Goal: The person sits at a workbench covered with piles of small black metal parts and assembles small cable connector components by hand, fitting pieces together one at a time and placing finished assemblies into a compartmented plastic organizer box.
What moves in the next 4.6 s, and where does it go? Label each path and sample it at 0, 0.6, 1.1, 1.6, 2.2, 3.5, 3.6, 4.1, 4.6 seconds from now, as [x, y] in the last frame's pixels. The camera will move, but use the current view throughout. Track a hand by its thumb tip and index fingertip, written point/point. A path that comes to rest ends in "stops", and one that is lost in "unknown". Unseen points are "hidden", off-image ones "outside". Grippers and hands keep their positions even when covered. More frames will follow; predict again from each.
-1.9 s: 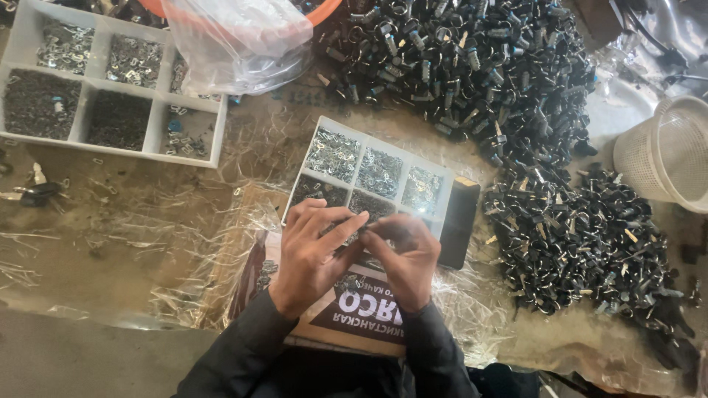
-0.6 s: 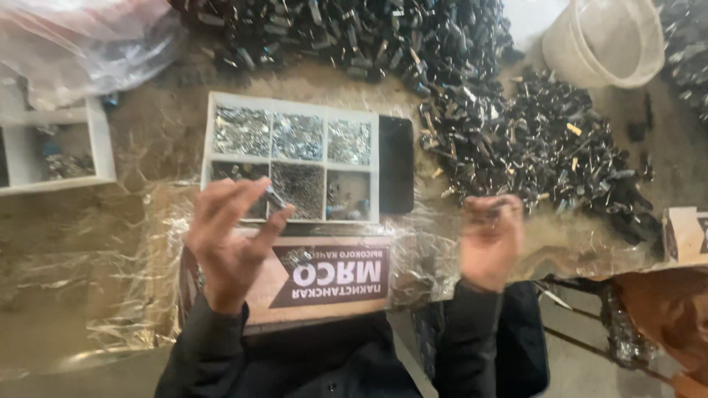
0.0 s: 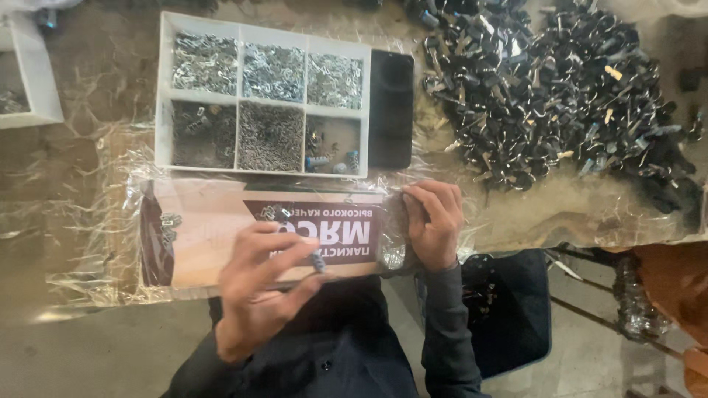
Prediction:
small metal cylinder with blue tip: [317, 262] [313, 255] [292, 244] [290, 243] [286, 242] [270, 242] [266, 241] [255, 243] [255, 244]
white six-compartment organizer box: [269, 101] [269, 101] [268, 95] [248, 78] [248, 78] [266, 100] stops
small bunch of black-headed metal parts: [410, 193] [373, 208] stops
left hand: [323, 271]/[309, 242] [318, 263]/[303, 238] [301, 251]/[284, 230] [296, 249]/[279, 227] [293, 247]/[276, 225] [280, 250]/[258, 225] [277, 251]/[254, 226] [266, 254]/[243, 229] [267, 253]/[244, 229]
right hand: [408, 196]/[410, 190] [340, 232]/[345, 213] [356, 174]/[369, 158] [346, 188]/[340, 169] [344, 226]/[329, 209] [323, 85]/[322, 68] [311, 87]/[321, 72] [302, 93]/[302, 86] [308, 99]/[297, 90]

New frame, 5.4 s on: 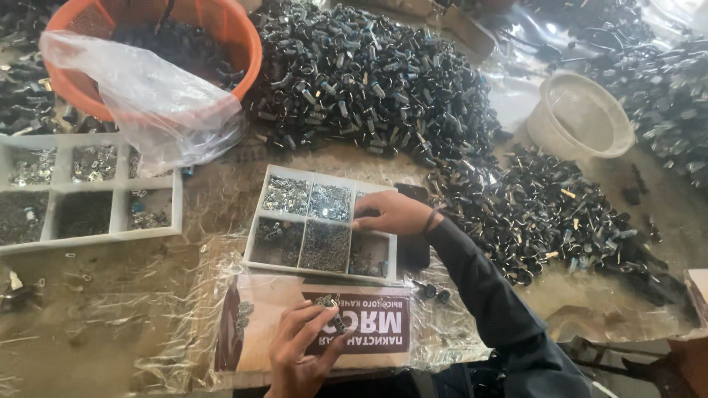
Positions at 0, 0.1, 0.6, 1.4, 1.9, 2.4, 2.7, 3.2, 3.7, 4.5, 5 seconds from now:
small metal cylinder with blue tip: [340, 324] [339, 325] [335, 334] [341, 332] [347, 337] [346, 337] [347, 337] [377, 362] [389, 377] [296, 351] [204, 371]
pinch of small silver metal plates: hidden hidden [359, 224] [409, 246] [386, 309] stops
left hand: [345, 334]/[332, 309] [344, 332]/[331, 307] [338, 345]/[328, 319] [345, 339]/[334, 316] [353, 343]/[341, 321] [353, 344]/[341, 320] [354, 344]/[343, 320] [383, 375]/[375, 345] [395, 388]/[388, 351] [305, 360]/[286, 335] [223, 375]/[190, 355]
right hand: [355, 226]/[354, 217] [355, 226]/[354, 218] [359, 233]/[356, 225] [413, 249]/[410, 241] [394, 316]/[390, 303] [405, 313]/[400, 302] [414, 338]/[419, 331] [390, 371]/[403, 350] outside/[405, 395] [388, 326]/[395, 316] [241, 350]/[246, 305]

